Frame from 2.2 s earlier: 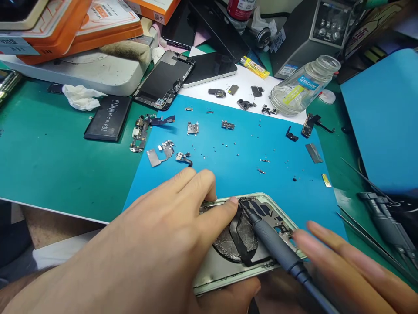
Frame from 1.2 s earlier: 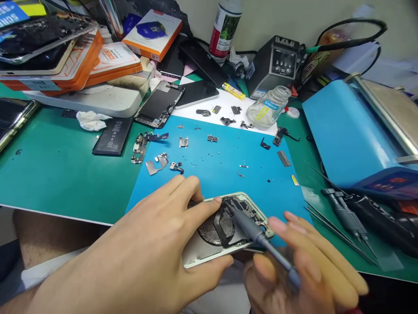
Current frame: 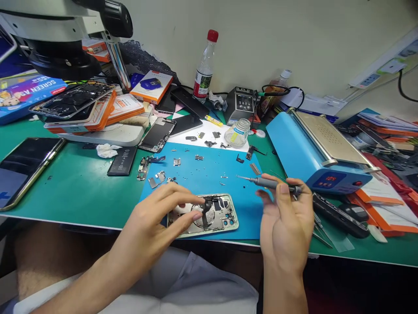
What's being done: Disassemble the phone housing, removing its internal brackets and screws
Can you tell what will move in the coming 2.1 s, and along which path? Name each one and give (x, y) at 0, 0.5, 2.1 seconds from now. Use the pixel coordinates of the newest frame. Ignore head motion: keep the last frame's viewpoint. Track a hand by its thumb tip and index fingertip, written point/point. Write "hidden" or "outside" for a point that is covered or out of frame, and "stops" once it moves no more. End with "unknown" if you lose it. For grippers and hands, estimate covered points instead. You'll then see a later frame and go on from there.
grey precision screwdriver: (271, 184) (232, 200) (227, 202)
left hand: (196, 209)/(203, 202) (204, 201)/(207, 199) (202, 208)/(206, 198)
right hand: (276, 180)/(283, 182) (234, 197)/(246, 180) (230, 201)/(243, 186)

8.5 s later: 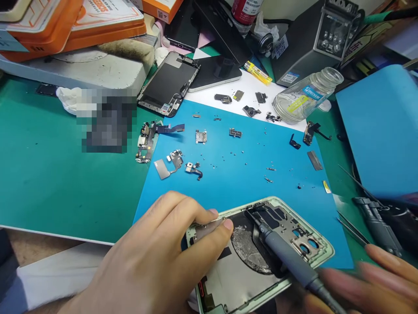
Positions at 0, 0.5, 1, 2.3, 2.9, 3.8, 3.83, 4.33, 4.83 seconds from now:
pale green phone housing: (258, 255) (257, 248) (241, 251) outside outside hidden hidden hidden outside
left hand: (215, 264)/(233, 227) (212, 251)/(229, 224) (215, 276)/(240, 228) unknown

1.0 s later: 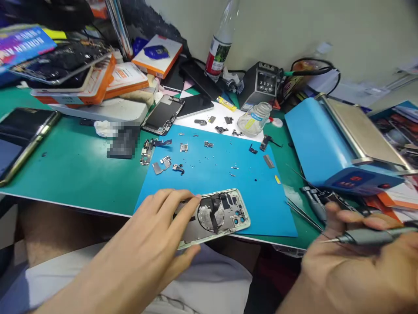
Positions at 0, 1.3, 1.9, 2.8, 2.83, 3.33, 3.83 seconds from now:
pale green phone housing: (209, 218) outside outside outside outside outside (208, 246)
grey precision screwdriver: (372, 236) (334, 223) (334, 223) (334, 223) (334, 223) (334, 223) (335, 218)
left hand: (194, 241)/(206, 199) outside/(216, 303) outside outside outside outside/(210, 284) (219, 208)/(220, 197)
right hand: (400, 225)/outside outside/(238, 274) outside/(225, 278) outside/(191, 277) outside/(190, 277) outside/(200, 268) (331, 222)/(301, 204)

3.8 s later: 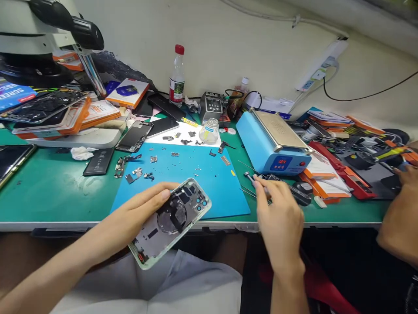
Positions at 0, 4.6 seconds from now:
pale green phone housing: (170, 223) (170, 213)
left hand: (173, 190)/(182, 189) (160, 227)/(161, 204)

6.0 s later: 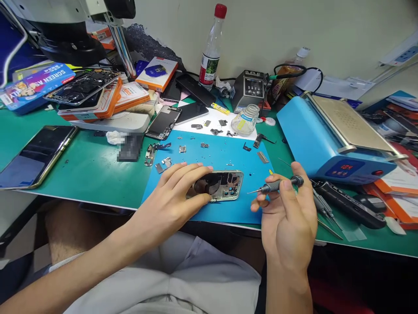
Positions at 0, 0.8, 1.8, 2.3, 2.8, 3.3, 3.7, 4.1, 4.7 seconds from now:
grey precision screwdriver: (277, 185) (266, 187) (274, 193) (265, 186) (234, 180) stops
left hand: (198, 196)/(209, 198) (209, 203)/(214, 203) (217, 196)/(214, 201) (216, 203)/(220, 204) (213, 205)/(217, 206) stops
right hand: (284, 175)/(292, 162) (271, 178)/(277, 163) (282, 185)/(286, 167) (261, 182)/(277, 160) (229, 174)/(241, 153) stops

